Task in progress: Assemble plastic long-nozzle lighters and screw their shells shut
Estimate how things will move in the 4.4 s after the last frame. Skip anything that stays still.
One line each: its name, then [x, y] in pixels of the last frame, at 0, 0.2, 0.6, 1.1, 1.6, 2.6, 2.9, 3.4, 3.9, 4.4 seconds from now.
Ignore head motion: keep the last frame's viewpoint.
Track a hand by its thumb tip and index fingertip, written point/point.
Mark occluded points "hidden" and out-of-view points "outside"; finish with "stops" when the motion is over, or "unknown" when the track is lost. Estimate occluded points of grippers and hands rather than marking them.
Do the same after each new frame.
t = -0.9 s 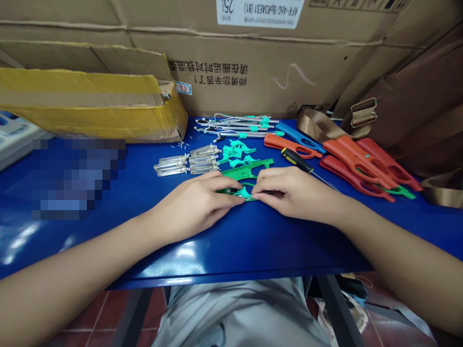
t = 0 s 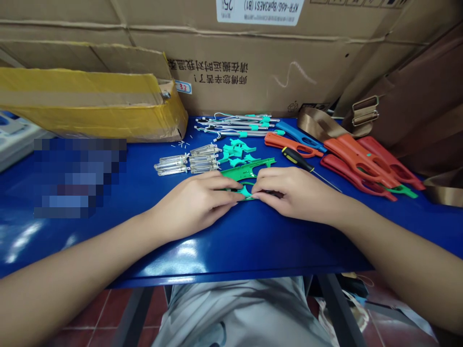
green lighter shell cover: [246, 169] [246, 169] [246, 169] [246, 169] [246, 169] [244, 168] [255, 151] [250, 168] [246, 183] [243, 190]
left hand: [236, 203]/[247, 201] [236, 203]/[247, 199] [236, 203]/[247, 201] [236, 201]/[247, 200] [236, 201]/[245, 201] [217, 203]/[218, 198] [227, 203]/[232, 198] [229, 185]/[238, 163] [224, 195]/[231, 179] [223, 202]/[231, 190]
right hand: [255, 194]/[255, 200] [255, 194]/[254, 200] [255, 195]/[254, 199] [261, 189]/[256, 196] [267, 192]/[263, 196] [269, 168]/[271, 170] [281, 143]/[283, 148] [266, 161]/[261, 159] [259, 193]/[253, 176] [258, 202]/[253, 186]

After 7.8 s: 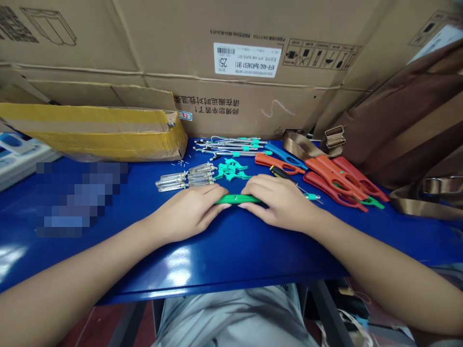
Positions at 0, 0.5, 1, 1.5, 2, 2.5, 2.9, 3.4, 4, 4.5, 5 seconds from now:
green long-nozzle lighter body: [239, 200] [237, 200] [233, 204] [233, 206] [232, 201] [220, 181] [231, 194] [229, 200] [228, 202] [227, 203] [234, 207]
green lighter shell cover: [237, 198] [236, 197] [232, 201] [231, 204] [231, 199] [217, 180] [228, 193] [226, 198] [225, 200] [224, 201] [234, 205]
left hand: [226, 206]/[225, 204] [231, 200]/[221, 213] [229, 215]/[237, 201] [227, 219]/[235, 206] [225, 213]/[232, 202] [217, 182]/[208, 193] [229, 206]/[215, 214] [231, 211]/[212, 221] [232, 210]/[218, 222] [230, 214]/[213, 222] [233, 208]/[227, 216]
right hand: [243, 205]/[245, 200] [239, 212]/[238, 191] [250, 207]/[243, 195] [254, 211]/[249, 206] [260, 212]/[262, 205] [292, 180]/[297, 185] [264, 194]/[265, 195] [258, 201]/[265, 205] [258, 203]/[261, 204] [256, 208]/[257, 209] [260, 213]/[266, 212]

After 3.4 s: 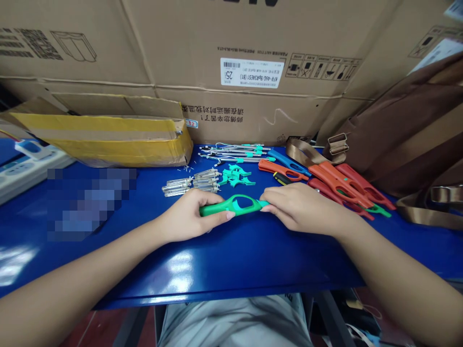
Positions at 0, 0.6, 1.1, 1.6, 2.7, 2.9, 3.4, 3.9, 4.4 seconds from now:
green long-nozzle lighter body: [234, 206] [232, 208] [232, 209] [238, 213] [252, 218] stops
green lighter shell cover: [231, 204] [229, 206] [229, 207] [238, 211] [248, 216] stops
black and yellow screwdriver: [284, 179] [284, 179] [284, 179] [284, 179] [284, 179] [282, 180] [281, 161] [212, 151] [213, 150]
left hand: [235, 217]/[216, 226] [237, 216]/[223, 228] [235, 220]/[218, 228] [237, 214]/[231, 222] [231, 222]/[237, 212] [230, 223]/[234, 213] [232, 225]/[236, 213] [232, 228]/[239, 213] [232, 228]/[240, 213]
right hand: [262, 208]/[269, 211] [262, 210]/[265, 211] [260, 214]/[261, 216] [264, 220]/[270, 218] [278, 183]/[280, 177] [278, 184]/[280, 179] [274, 158]/[283, 153] [216, 159]/[214, 149] [222, 156]/[224, 148]

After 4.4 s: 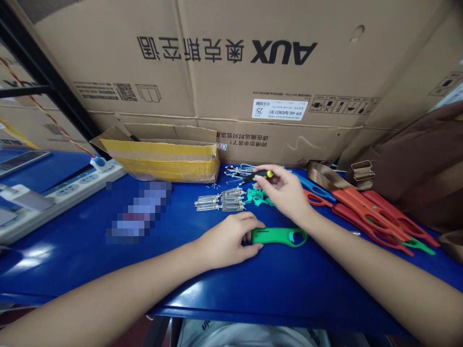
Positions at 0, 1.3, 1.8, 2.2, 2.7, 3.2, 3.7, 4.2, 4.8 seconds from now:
green long-nozzle lighter body: [278, 237] [287, 238] stops
green lighter shell cover: [276, 235] [285, 236] stops
black and yellow screwdriver: [255, 175] [303, 192] [308, 194] [308, 196] [305, 199] [303, 204] [304, 204] [302, 210] [299, 213]
left hand: [260, 247]/[267, 232] [266, 222]/[265, 226] [265, 228]/[263, 230] [264, 229]/[263, 232] [262, 230]/[262, 234] [260, 233]/[260, 237] [271, 251]/[269, 225] [268, 252]/[274, 236] [268, 252]/[273, 236]
right hand: [255, 178]/[255, 170] [317, 177]/[310, 181] [328, 178]/[321, 181] [330, 179]/[320, 183] [325, 185]/[315, 186] [311, 197]/[309, 192] [306, 196]/[305, 188] [300, 204]/[300, 193] [297, 211]/[296, 197]

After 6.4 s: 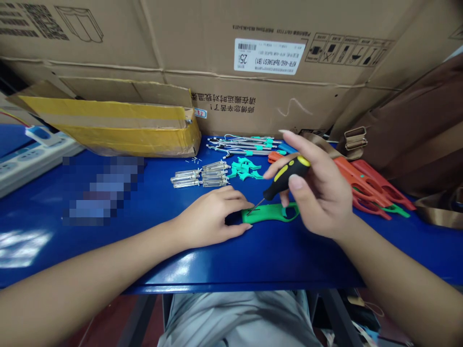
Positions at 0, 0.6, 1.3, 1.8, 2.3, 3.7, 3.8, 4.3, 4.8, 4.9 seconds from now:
black and yellow screwdriver: [280, 183] [278, 187] [276, 186] [277, 185] [275, 187] [276, 184] [277, 186] [278, 186] [274, 189] [276, 192]
right hand: [284, 185]/[286, 134] [272, 195]/[275, 155] [272, 193]/[277, 155] [284, 190]/[277, 150] [275, 196]/[277, 158] [283, 192]/[276, 153] [276, 199]/[276, 161] [281, 197]/[275, 153] [272, 202]/[268, 163] [270, 205]/[268, 167]

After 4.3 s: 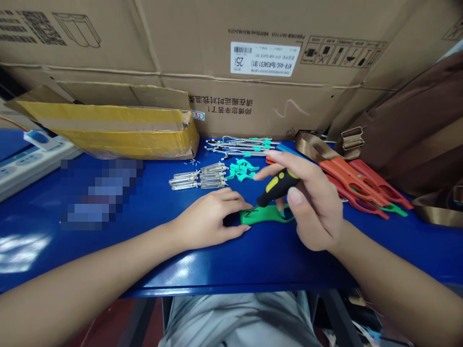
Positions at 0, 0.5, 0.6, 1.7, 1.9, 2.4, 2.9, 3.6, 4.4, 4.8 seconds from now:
green long-nozzle lighter body: [267, 215] [267, 215] [264, 217] [265, 216] [266, 215] [266, 215] [266, 215] [266, 215] [253, 218] [257, 216]
green lighter shell cover: [265, 213] [265, 214] [262, 216] [264, 215] [264, 213] [264, 213] [264, 213] [264, 214] [251, 217] [255, 215]
black and yellow screwdriver: [274, 188] [270, 191] [271, 194] [267, 193] [269, 190] [265, 190] [267, 189] [267, 193] [266, 197] [264, 190]
right hand: [277, 198]/[270, 155] [269, 204]/[263, 165] [266, 207]/[263, 169] [264, 203]/[255, 172] [276, 194]/[261, 160] [273, 195]/[255, 163] [269, 197]/[257, 165] [268, 204]/[255, 164] [254, 209]/[245, 181] [255, 202]/[249, 171]

